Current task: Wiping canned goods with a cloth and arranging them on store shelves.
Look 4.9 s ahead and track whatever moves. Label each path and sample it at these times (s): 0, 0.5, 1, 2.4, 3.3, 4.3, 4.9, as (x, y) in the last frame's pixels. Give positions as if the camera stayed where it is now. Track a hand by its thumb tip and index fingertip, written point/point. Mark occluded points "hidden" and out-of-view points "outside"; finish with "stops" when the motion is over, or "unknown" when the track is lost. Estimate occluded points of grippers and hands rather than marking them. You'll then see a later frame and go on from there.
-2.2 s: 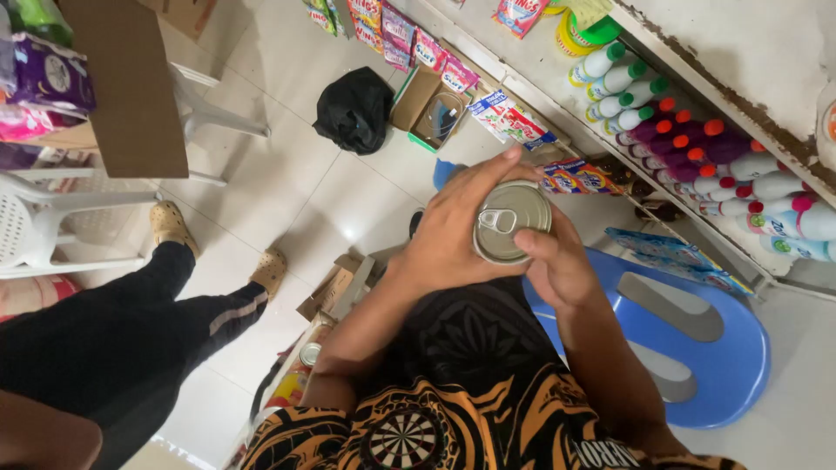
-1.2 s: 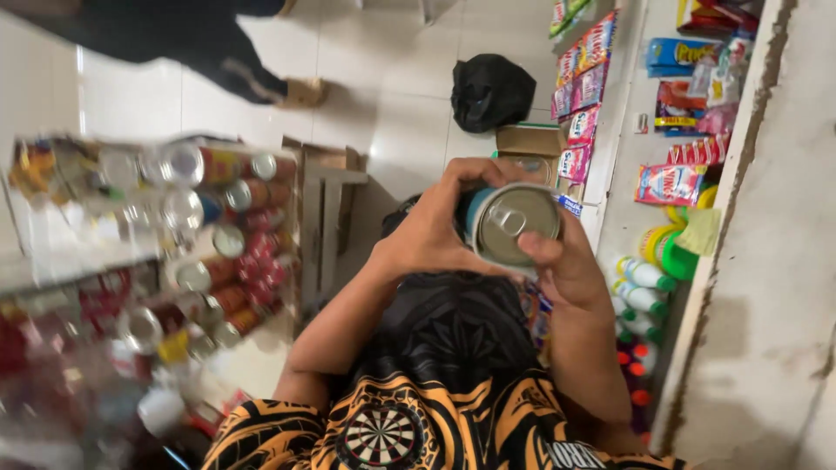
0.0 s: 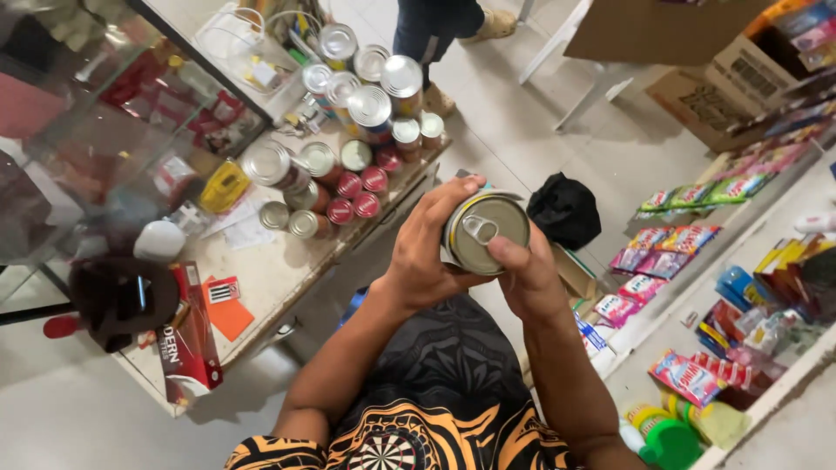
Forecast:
yellow Argentina can: (486, 234) (431, 276) (428, 239) (458, 241) (432, 248) (450, 213) (450, 231)
blue and grey cloth: (447, 235) (391, 199) (369, 179) (422, 255) hidden (411, 196) (412, 230)
left hand: (512, 258)/(474, 184) (441, 316)/(444, 219) (443, 263)/(431, 178) (455, 292)/(479, 194) (437, 304)/(459, 201) (484, 240)/(447, 157) (469, 269)/(460, 180)
right hand: (491, 243)/(486, 207) (448, 271)/(420, 174) (441, 249)/(430, 159) (461, 245)/(458, 171) (445, 239)/(430, 175) (468, 210)/(460, 155) (469, 229)/(457, 163)

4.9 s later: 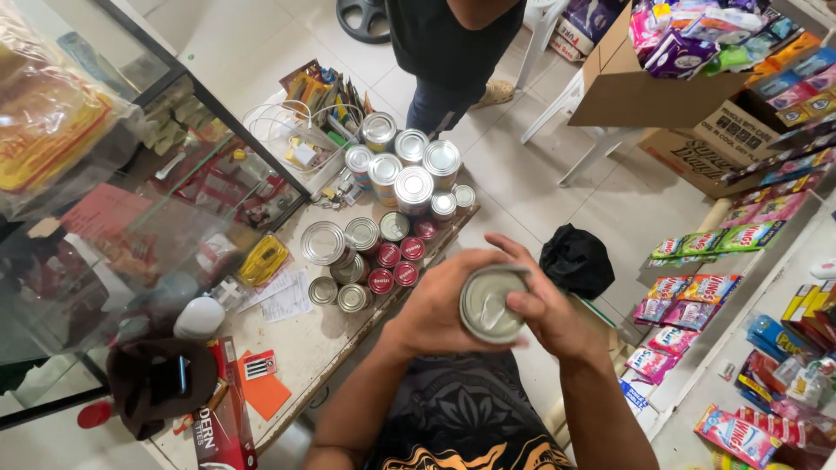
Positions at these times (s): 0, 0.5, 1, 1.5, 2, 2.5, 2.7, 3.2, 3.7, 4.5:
yellow Argentina can: (495, 304) (491, 323) (491, 292) (494, 316) (495, 301) (491, 341) (498, 306) (500, 306) (492, 302) (479, 269)
blue and grey cloth: (462, 307) (457, 322) (455, 295) (456, 321) (459, 312) (452, 336) (463, 313) (469, 307) (457, 307) (444, 267)
left hand: (520, 344)/(509, 260) (505, 370)/(513, 284) (509, 312)/(488, 247) (497, 361)/(505, 277) (515, 351)/(510, 253) (476, 395)/(521, 310) (515, 363)/(518, 265) (508, 362)/(522, 265) (507, 354)/(510, 259) (514, 297)/(472, 226)
right hand: (513, 302)/(491, 235) (496, 336)/(482, 316) (503, 314)/(488, 266) (509, 330)/(485, 297) (515, 291)/(478, 258) (506, 355)/(485, 311) (526, 302)/(491, 284) (502, 314)/(488, 326) (508, 290)/(479, 286) (487, 277)/(477, 218)

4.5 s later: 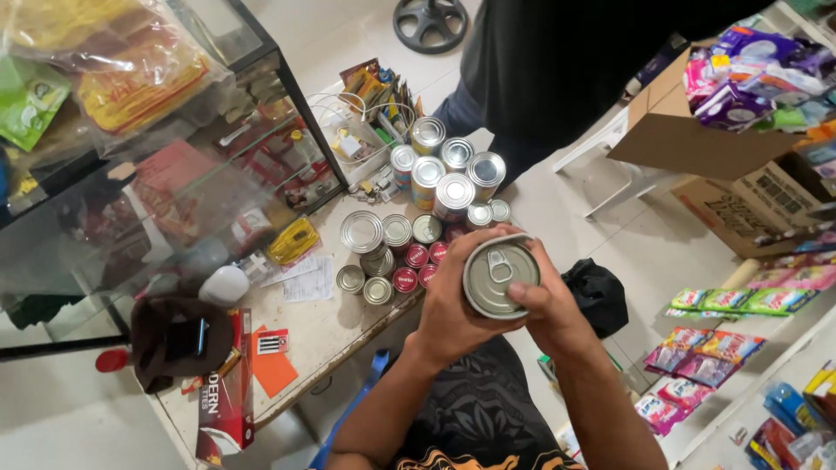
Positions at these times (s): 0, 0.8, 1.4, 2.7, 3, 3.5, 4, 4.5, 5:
yellow Argentina can: (500, 278) (528, 323) (517, 327) (529, 335) (498, 317) (505, 333) (507, 364) (552, 340) (588, 331)
blue and grey cloth: (468, 272) (497, 336) (499, 340) (501, 331) (464, 307) (478, 311) (487, 337) (538, 316) (589, 300)
left hand: (534, 309)/(501, 234) (543, 346)/(526, 286) (531, 369)/(523, 299) (549, 366)/(551, 289) (507, 343)/(512, 269) (507, 350)/(534, 273) (490, 388)/(563, 328) (555, 375)/(601, 309) (607, 374)/(642, 292)
right hand: (507, 287)/(501, 229) (542, 323)/(514, 306) (529, 343)/(496, 334) (537, 324)/(520, 308) (506, 328)/(491, 304) (522, 340)/(507, 315) (498, 394)/(492, 357) (553, 363)/(533, 335) (568, 360)/(580, 321)

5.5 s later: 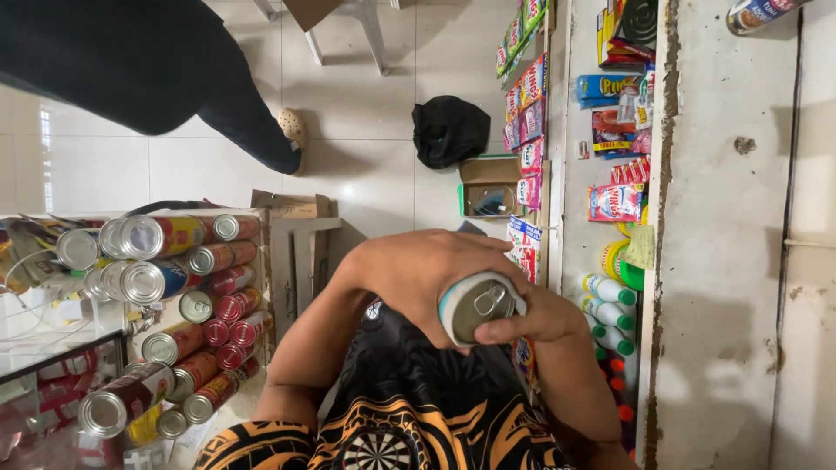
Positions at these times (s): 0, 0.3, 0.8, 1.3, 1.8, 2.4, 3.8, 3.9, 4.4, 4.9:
yellow Argentina can: (481, 309) (498, 238) (488, 287) (536, 226) (574, 299) (560, 336) (596, 316) (618, 309) (634, 323) (637, 323)
blue and grey cloth: (448, 305) (468, 232) (453, 286) (505, 222) (570, 285) (587, 329) (616, 307) (632, 300) (623, 302) (631, 306)
left hand: (466, 358)/(524, 278) (523, 281)/(509, 186) (472, 327)/(519, 249) (548, 269)/(543, 179) (585, 348)/(650, 287) (564, 382)/(662, 355) (591, 381)/(687, 335) (621, 367)/(703, 310) (605, 370)/(699, 314) (633, 372)/(717, 310)
right hand: (488, 337)/(468, 285) (500, 252)/(490, 218) (489, 306)/(475, 273) (532, 235)/(523, 206) (546, 299)/(551, 262) (510, 344)/(514, 322) (574, 321)/(572, 292) (607, 306)/(605, 282) (628, 348)/(626, 295) (636, 334)/(635, 283)

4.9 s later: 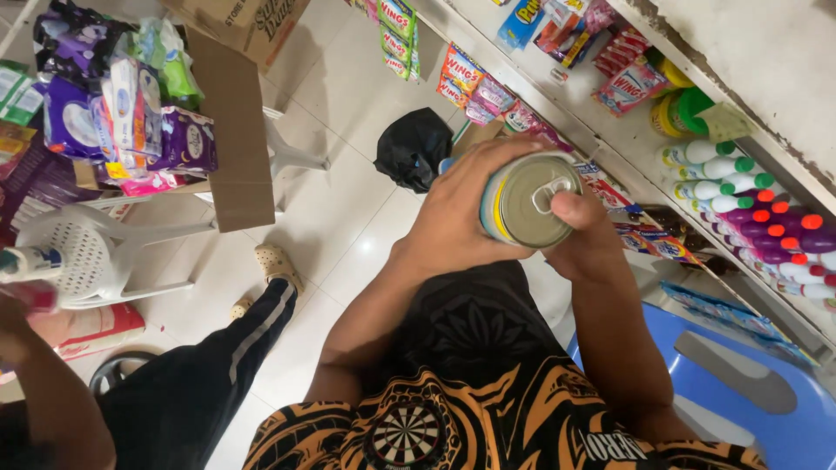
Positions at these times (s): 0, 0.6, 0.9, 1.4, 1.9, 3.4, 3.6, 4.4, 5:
yellow Argentina can: (532, 201) (526, 245) (527, 213) (510, 242) (514, 220) (594, 202) (574, 198) (530, 213) (559, 200)
blue and grey cloth: (486, 206) (476, 246) (484, 223) (468, 244) (475, 224) (498, 186) (501, 198) (481, 219) (471, 219)
left hand: (551, 244)/(535, 146) (522, 297)/(535, 197) (543, 256)/(537, 165) (492, 301)/(543, 213) (520, 265)/(536, 174) (469, 118)/(512, 116) (472, 162)/(505, 150) (447, 172)/(503, 156) (410, 164)/(502, 101)
right hand: (558, 202)/(523, 168) (550, 254)/(491, 169) (547, 215)/(516, 186) (514, 252)/(501, 188) (514, 235)/(520, 191) (633, 228)/(622, 178) (567, 222)/(621, 174) (515, 239)/(564, 177) (546, 224)/(602, 167)

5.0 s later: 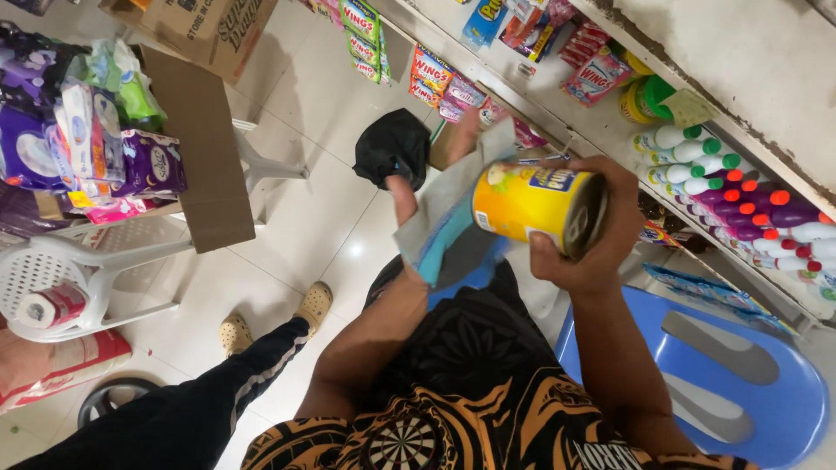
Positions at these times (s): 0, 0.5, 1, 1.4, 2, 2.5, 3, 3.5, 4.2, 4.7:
yellow Argentina can: (538, 205) (530, 223) (559, 173) (557, 180) (611, 228) (740, 305) outside (779, 278) (674, 261) (645, 240)
blue and grey cloth: (452, 228) (450, 226) (515, 265) (522, 248) (535, 238) (623, 283) (691, 291) (714, 278) (624, 273) hidden
left hand: (385, 178)/(474, 107) (405, 185)/(476, 106) (515, 210)/(532, 140) (540, 204)/(527, 117) (550, 193)/(558, 186) (659, 240)/(684, 257) (730, 256)/(735, 273) (719, 228)/(749, 209) (614, 228)/(635, 212) (589, 255)/(597, 210)
right hand: (526, 231)/(578, 170) (519, 257)/(563, 186) (573, 193)/(595, 140) (553, 197)/(574, 161) (675, 257)/(619, 200) (743, 322)/(756, 279) (820, 330)/outside (731, 289)/(809, 268) (636, 289)/(701, 239) (605, 284)/(668, 212)

